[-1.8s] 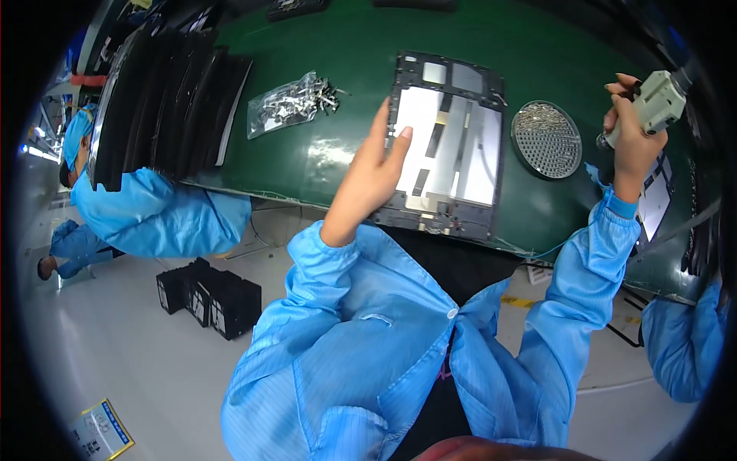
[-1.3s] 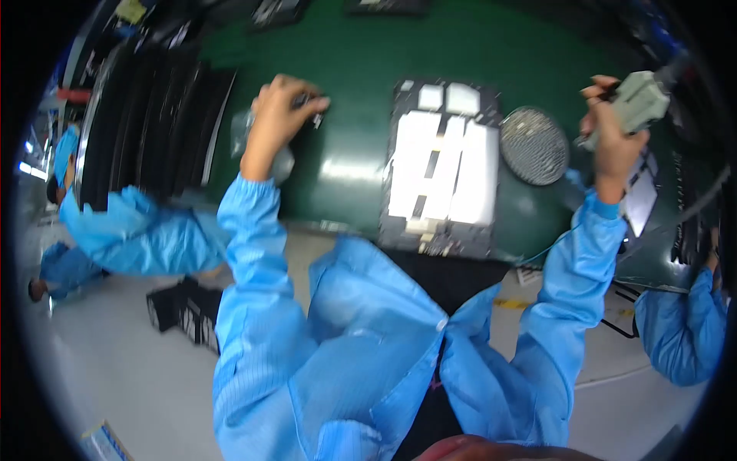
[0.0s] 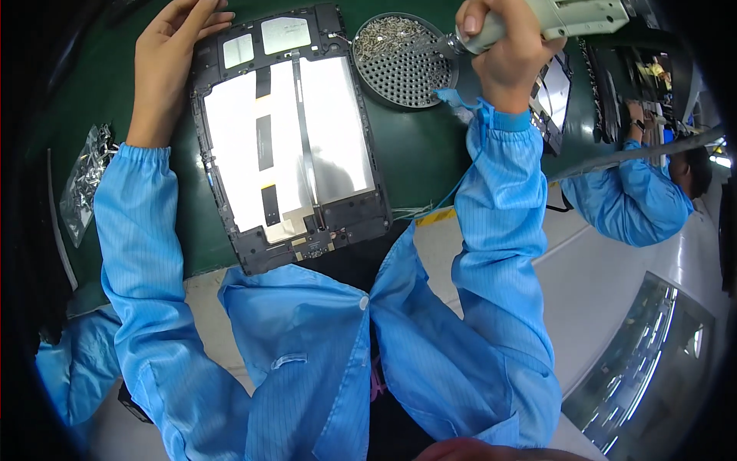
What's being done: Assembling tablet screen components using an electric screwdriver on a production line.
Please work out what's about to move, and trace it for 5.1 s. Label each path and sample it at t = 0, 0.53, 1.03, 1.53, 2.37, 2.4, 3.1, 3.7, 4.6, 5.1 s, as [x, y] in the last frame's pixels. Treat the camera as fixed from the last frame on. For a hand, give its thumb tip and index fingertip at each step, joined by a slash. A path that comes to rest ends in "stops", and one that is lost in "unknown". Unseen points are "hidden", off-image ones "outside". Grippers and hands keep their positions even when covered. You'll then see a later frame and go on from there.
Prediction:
pale green electric screwdriver: [553, 18] [537, 13] [537, 11] outside outside outside [479, 27] [500, 48] [490, 46] [533, 29]
left hand: [206, 2]/outside [205, 4]/outside [197, 13]/[206, 10] [195, 33]/[207, 23] [191, 53]/[193, 47] [187, 54]/[190, 45] [421, 53]/[420, 35] [167, 42]/[177, 31] [170, 66]/[178, 55] [171, 68]/[180, 57]
right hand: outside outside outside outside outside outside outside [475, 14]/outside [476, 11]/outside [482, 15]/outside

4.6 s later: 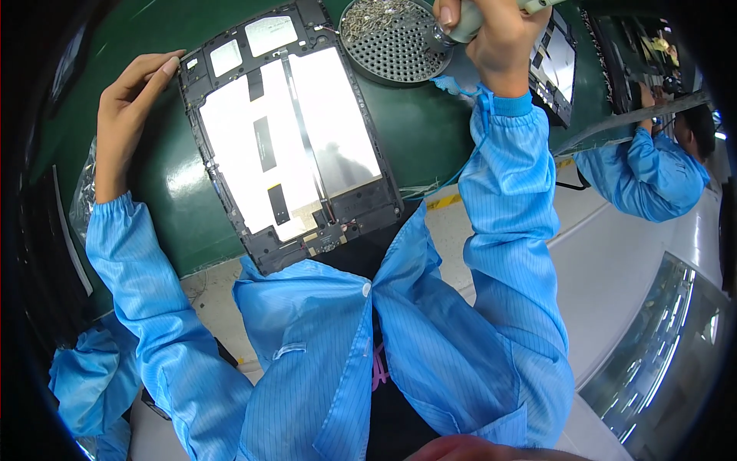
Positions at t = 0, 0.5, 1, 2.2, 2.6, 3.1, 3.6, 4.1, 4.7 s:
pale green electric screwdriver: [484, 14] outside outside outside outside outside outside [173, 42] [150, 43]
left hand: [168, 68]/[175, 57] [169, 69]/[177, 59] [182, 60]/[192, 52] [190, 51]/[196, 45] [189, 50]/[196, 44] [188, 51]/[195, 43] [190, 47]/[197, 44] [187, 45]/[192, 44] [211, 272]/[234, 301]

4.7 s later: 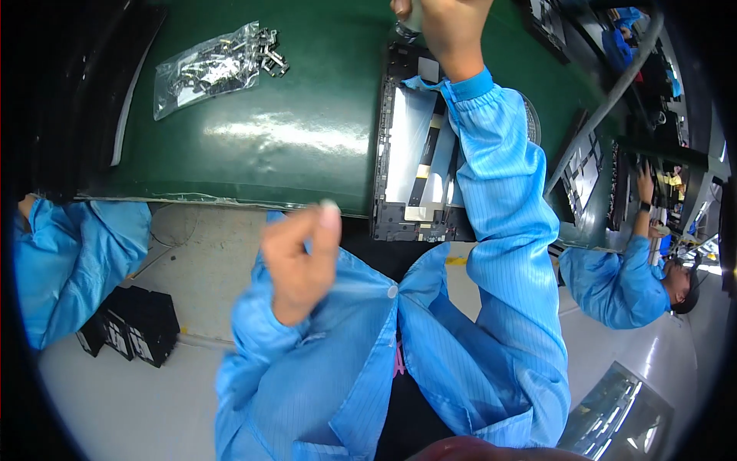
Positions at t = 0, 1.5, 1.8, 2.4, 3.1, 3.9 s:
pale green electric screwdriver: [411, 18] [605, 109] [587, 96] [606, 97] [601, 110] [579, 124]
black-framed silver tablet screen assembly: [424, 144] outside outside hidden hidden hidden
black-framed silver tablet screen assembly: hidden [591, 39] [529, 14] [515, 24] [418, 151] [418, 151]
left hand: [334, 211]/[325, 248] outside [508, 11]/[487, 0] outside [259, 49]/[241, 29] [275, 60]/[275, 54]
right hand: outside [589, 104]/[595, 93] [576, 98]/[587, 87] [579, 87]/[580, 77] [578, 93]/[581, 75] [576, 97]/[580, 80]

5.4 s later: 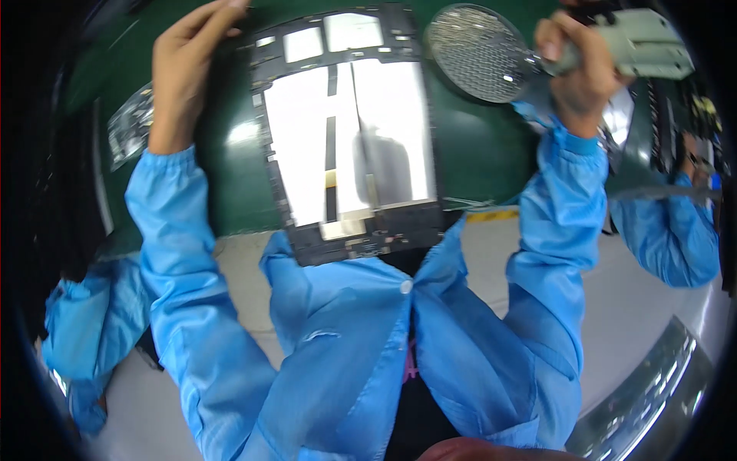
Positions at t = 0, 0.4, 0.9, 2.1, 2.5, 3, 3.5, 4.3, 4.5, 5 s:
pale green electric screwdriver: [620, 48] [612, 45] [549, 58] [546, 66] [544, 64] [544, 67] [540, 63] [232, 20] [243, 19] hidden
left hand: [232, 8]/outside [246, 38]/[254, 22] [244, 5]/outside [224, 20]/[231, 7] [248, 36]/[252, 25] [231, 33]/[237, 27] [230, 37]/[238, 32] [262, 35]/[265, 29] [254, 33]/[263, 28] [254, 31]/[265, 26]
right hand: [575, 32]/[557, 16] [571, 20]/outside [563, 11]/outside [554, 18]/outside [554, 19]/outside [559, 20]/outside [550, 19]/outside unknown

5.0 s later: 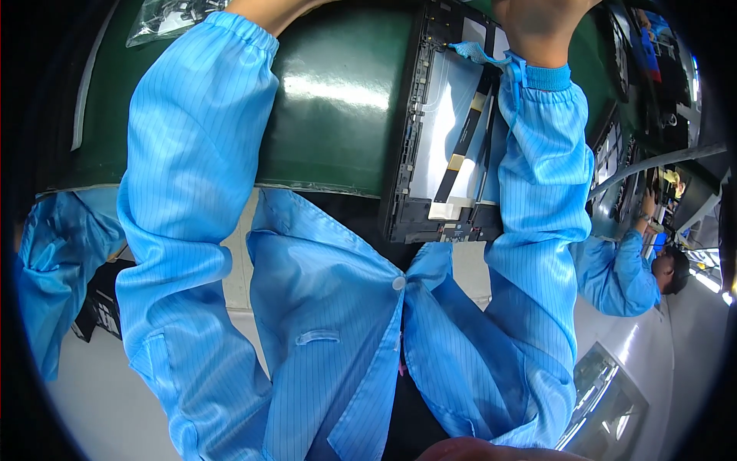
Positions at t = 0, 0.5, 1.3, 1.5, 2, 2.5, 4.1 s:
left hand: outside outside outside [476, 19]/outside [465, 17]/[466, 5] [464, 18]/[470, 8] [459, 3]/outside

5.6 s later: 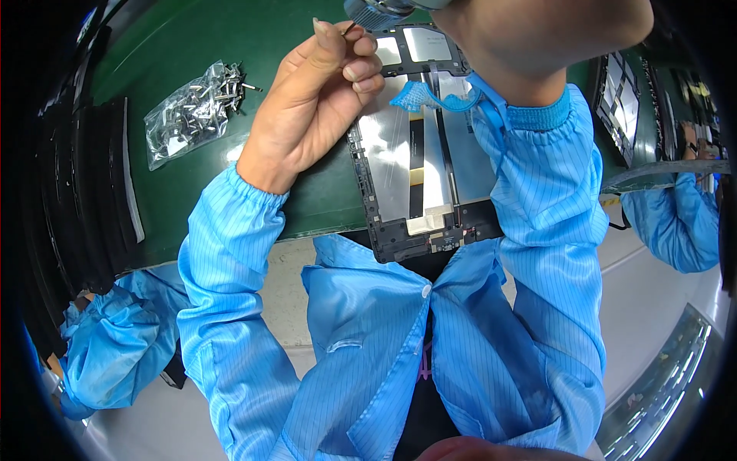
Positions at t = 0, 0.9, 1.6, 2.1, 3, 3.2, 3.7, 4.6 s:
pale green electric screwdriver: hidden hidden [345, 19] [352, 23] [335, 30] [324, 18] outside [629, 21]
black-framed silver tablet screen assembly: [424, 150] [424, 150] [424, 150] [424, 150] [424, 150] [424, 150] [429, 148] outside
left hand: [301, 25]/[356, 33] [318, 8]/[363, 26] [330, 27]/[334, 42] [332, 26]/[338, 36] [324, 24]/[330, 35] [240, 63]/[257, 96] [408, 245]/[415, 217] outside

